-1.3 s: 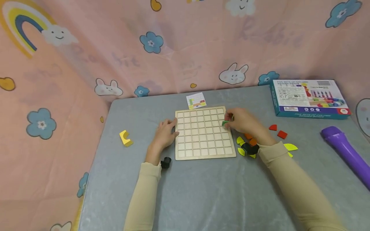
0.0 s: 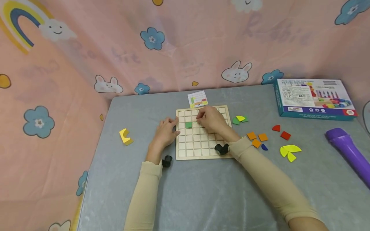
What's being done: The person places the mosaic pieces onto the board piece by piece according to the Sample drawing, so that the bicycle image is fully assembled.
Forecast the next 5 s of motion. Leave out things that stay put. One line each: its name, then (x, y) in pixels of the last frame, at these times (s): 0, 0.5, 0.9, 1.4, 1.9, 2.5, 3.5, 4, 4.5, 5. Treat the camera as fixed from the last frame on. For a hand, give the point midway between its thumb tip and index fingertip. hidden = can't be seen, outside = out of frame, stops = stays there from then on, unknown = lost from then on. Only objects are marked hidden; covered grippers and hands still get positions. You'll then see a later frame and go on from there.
green square tile: (236, 121) (236, 121) (235, 121) (235, 120) (215, 120) (192, 129) (189, 131) stops
green square tile: (245, 120) (245, 120) (245, 120) (245, 120) (245, 120) (245, 120) (245, 120) (247, 119) (248, 118) (234, 115)
right hand: (203, 120) (236, 119) (240, 123) (240, 122) (220, 122) (198, 130) (202, 130) (241, 119) (249, 120) (237, 114)

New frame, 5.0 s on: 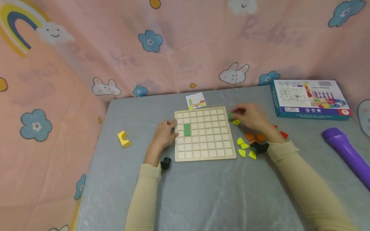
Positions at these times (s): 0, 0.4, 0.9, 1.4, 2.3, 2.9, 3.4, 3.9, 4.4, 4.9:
green square tile: (232, 116) (203, 126) (188, 138) stops
yellow quarter-circle tile: (236, 122) (236, 122) (236, 122) (236, 122) (236, 122) (235, 120) (204, 121) (195, 125) stops
right hand: (235, 115) (208, 124) (194, 135) (194, 138) (239, 120) (237, 120) (208, 120) (197, 123) (198, 125) (216, 125)

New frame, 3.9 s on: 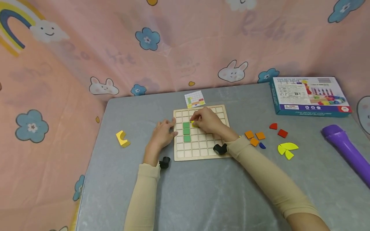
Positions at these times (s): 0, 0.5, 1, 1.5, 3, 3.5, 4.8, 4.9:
yellow quarter-circle tile: (239, 140) (239, 140) (239, 140) (239, 140) (188, 139) (180, 147) stops
right hand: (197, 122) (197, 124) (215, 124) (240, 132) (193, 137) (186, 145) (231, 143) (242, 142)

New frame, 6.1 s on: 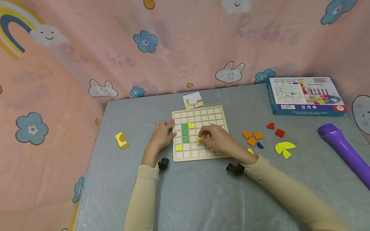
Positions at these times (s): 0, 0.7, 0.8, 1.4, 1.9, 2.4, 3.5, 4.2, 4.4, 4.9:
yellow quarter-circle tile: (199, 140) (186, 147) stops
yellow quarter-circle tile: (240, 151) (240, 151) (240, 151) (240, 151) (239, 153) (239, 152) (185, 153) (179, 155) stops
right hand: (206, 140) (190, 145) (190, 146) (202, 143) (237, 147) (243, 153) (191, 152) (184, 153) (188, 151) (229, 141)

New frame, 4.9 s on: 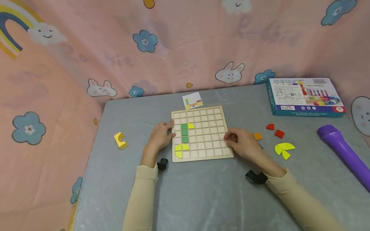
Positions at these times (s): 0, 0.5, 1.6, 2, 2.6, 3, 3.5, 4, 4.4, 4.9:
yellow quarter-circle tile: (249, 154) (250, 154) (205, 153) (188, 154) stops
orange square tile: (247, 135) (247, 135) (247, 135) (247, 135) (247, 135) (247, 135) (246, 135) (246, 135) (247, 135) (228, 133)
right hand: (229, 141) (252, 155) (209, 151) (193, 152) (190, 153) (194, 151) (227, 140) (250, 134) (250, 135) (232, 130)

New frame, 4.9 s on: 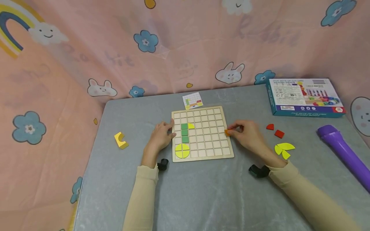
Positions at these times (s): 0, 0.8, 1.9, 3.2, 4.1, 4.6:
orange square tile: (228, 133) (193, 146) stops
orange square tile: (251, 143) (251, 143) hidden (249, 144) (201, 145) (201, 146)
right hand: (232, 130) (198, 144) (242, 140) (249, 146) (205, 144) (205, 144)

